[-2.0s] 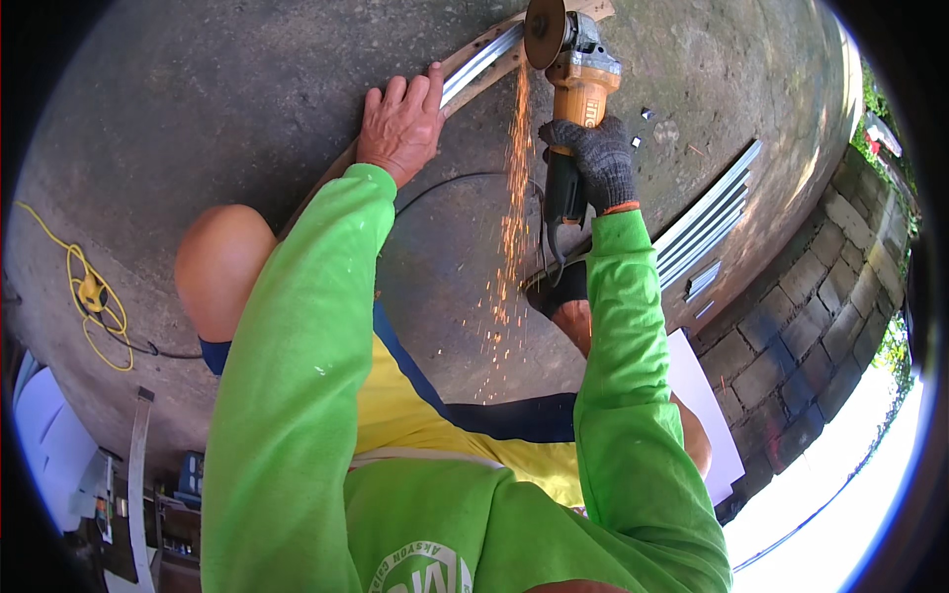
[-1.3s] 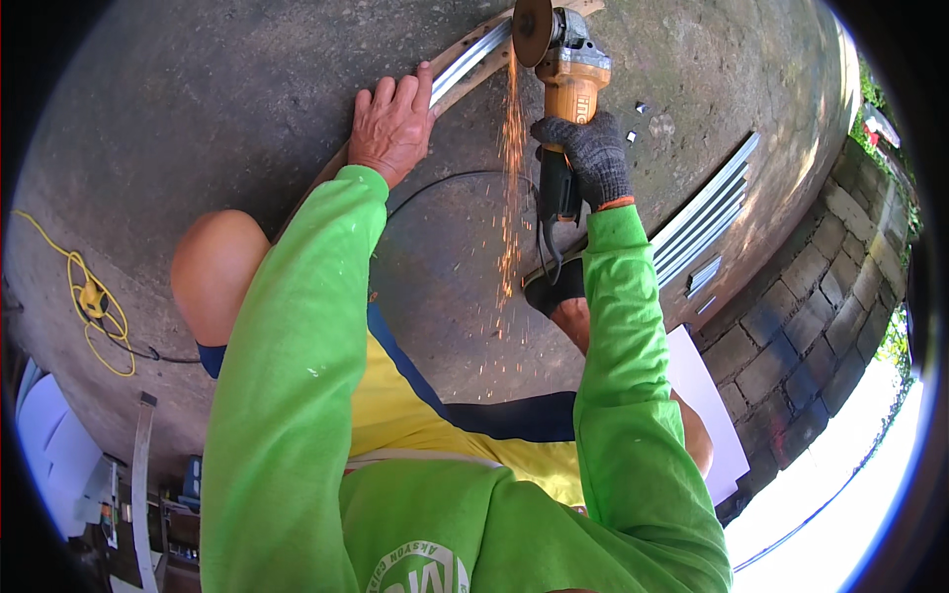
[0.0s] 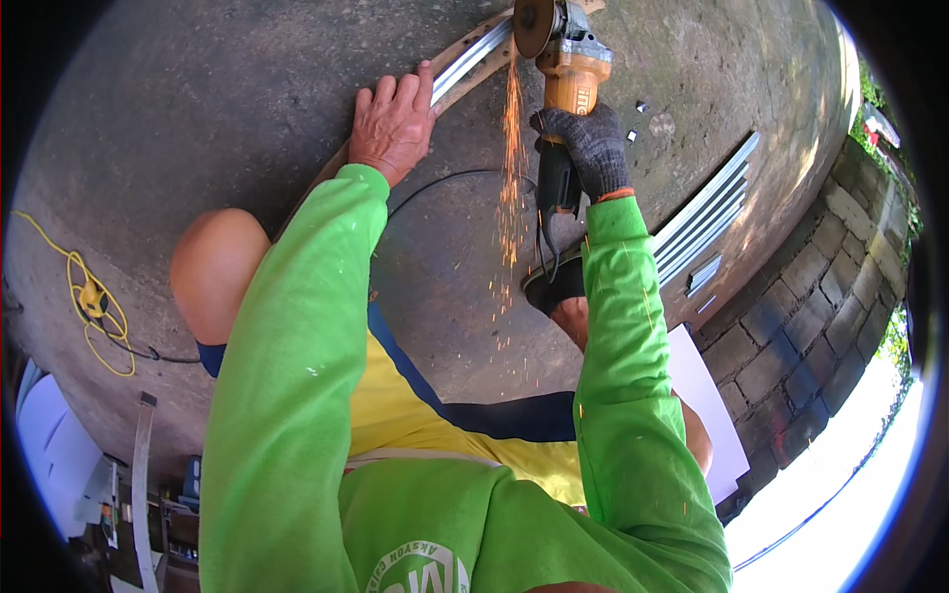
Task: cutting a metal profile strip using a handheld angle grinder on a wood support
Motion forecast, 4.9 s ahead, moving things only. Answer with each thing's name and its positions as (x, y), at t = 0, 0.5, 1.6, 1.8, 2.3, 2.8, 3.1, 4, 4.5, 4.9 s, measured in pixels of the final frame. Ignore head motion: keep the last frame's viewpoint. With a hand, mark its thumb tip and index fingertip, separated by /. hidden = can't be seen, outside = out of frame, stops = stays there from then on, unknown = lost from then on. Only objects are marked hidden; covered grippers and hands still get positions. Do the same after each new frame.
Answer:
orange and black angle grinder: (569, 90) (568, 89) (569, 99) (569, 97) (570, 97) (568, 94) (573, 111) (569, 96) stops
right hand: (533, 117)/(550, 116) (533, 114)/(548, 113) (533, 126)/(549, 124) (533, 125)/(549, 123) (534, 127)/(550, 123) (534, 120)/(549, 118) (538, 139)/(555, 131) (535, 126)/(549, 122) stops

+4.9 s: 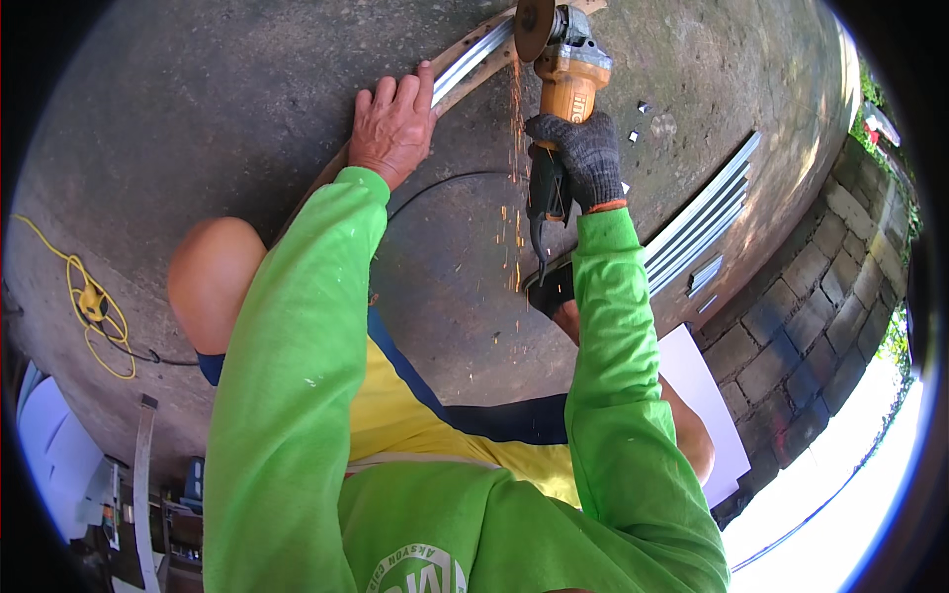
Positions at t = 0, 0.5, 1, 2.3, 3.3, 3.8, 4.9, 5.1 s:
orange and black angle grinder: (566, 96) (565, 103) (565, 93) (652, 135) (747, 164) (654, 104) (664, 154) (665, 154)
long silver metal profile strip: (442, 83) (442, 83) (442, 83) (439, 83) (440, 80) (351, 183) (432, 90) (433, 96)
left hand: (432, 112)/(429, 62) (433, 109)/(428, 62) (432, 108)/(427, 61) (430, 108)/(424, 62) (427, 94)/(423, 68) (419, 102)/(418, 68) (412, 84)/(405, 70) (406, 89)/(404, 73)
right hand: (528, 125)/(545, 126) (529, 131)/(546, 128) (529, 122)/(546, 120) (618, 155)/(619, 138) (723, 186)/(709, 158) (641, 134)/(636, 104) (651, 178)/(629, 144) (649, 177)/(630, 142)

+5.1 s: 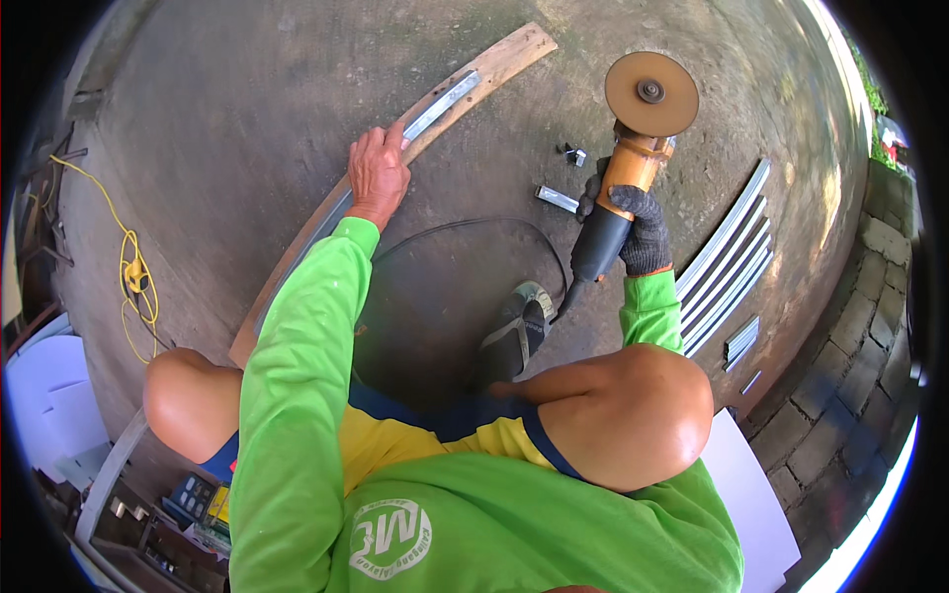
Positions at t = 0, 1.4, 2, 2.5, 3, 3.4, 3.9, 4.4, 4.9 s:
orange and black angle grinder: (632, 168) (562, 44) (601, 58) (578, 98) (560, 104) (552, 82) (555, 53) (564, 82) (555, 97)
long silver metal profile strip: (405, 138) (300, 221) (325, 247) (325, 247) (325, 247) (325, 247) (325, 247) (325, 247) (331, 242)
left hand: (402, 144)/(400, 130) (408, 176)/(368, 142) (413, 199)/(388, 160) (404, 189)/(381, 182) (397, 196)/(370, 188) (550, 186)/(504, 171) (641, 151)/(605, 136) (443, 168)/(429, 164) (384, 204)/(368, 192)
right hand: (615, 191)/(598, 167) (581, 84)/(577, 71) (614, 93)/(596, 72) (593, 141)/(579, 111) (578, 144)/(562, 116) (561, 113)/(545, 100) (557, 81)/(535, 71) (568, 125)/(560, 97) (561, 141)/(553, 102)

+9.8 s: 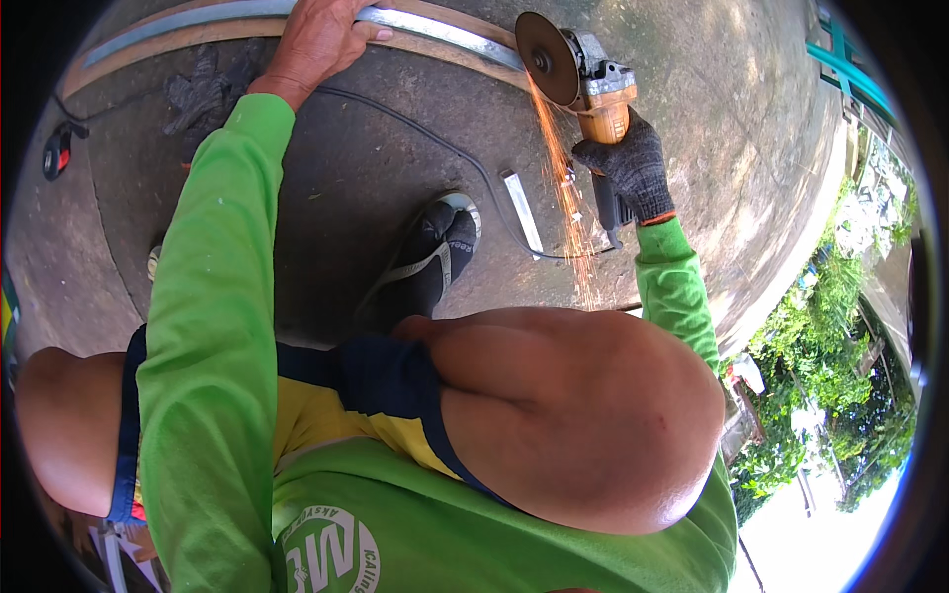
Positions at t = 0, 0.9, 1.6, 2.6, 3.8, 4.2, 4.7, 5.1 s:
orange and black angle grinder: (602, 120) (603, 128) (600, 119) (609, 144) (611, 136) (604, 136) stops
left hand: (370, 23)/(375, 12) (369, 24)/(377, 10) (363, 23)/(373, 10) outside outside stops
right hand: (572, 149)/(592, 117) (573, 157)/(597, 126) (571, 150)/(594, 116) (581, 172)/(598, 140) (580, 165)/(600, 137) (578, 165)/(596, 138) (568, 171)/(593, 139) (568, 171)/(591, 136)

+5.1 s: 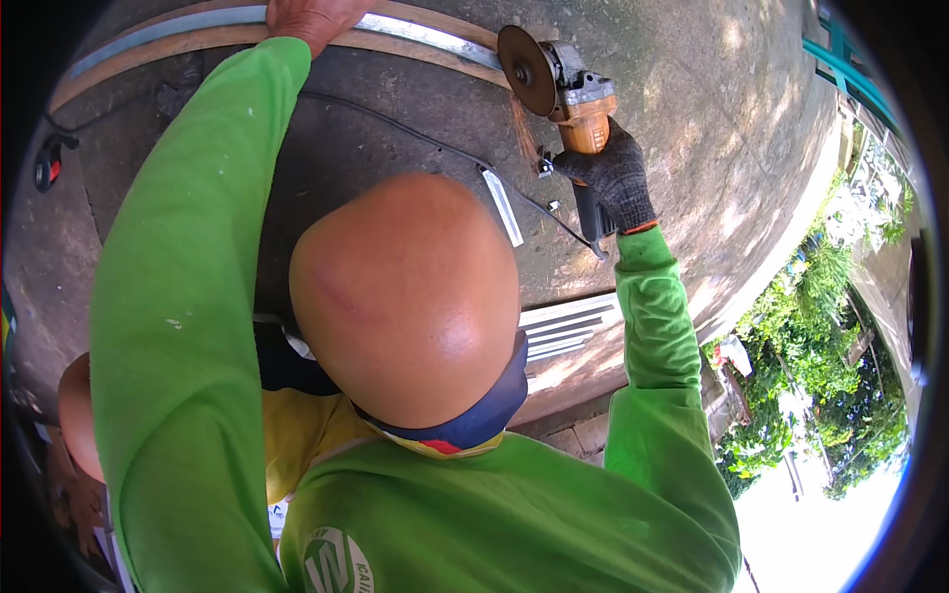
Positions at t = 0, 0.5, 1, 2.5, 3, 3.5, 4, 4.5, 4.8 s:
left hand: outside outside outside outside outside outside (373, 21)/outside (355, 30)/(364, 11) (356, 30)/(362, 13)

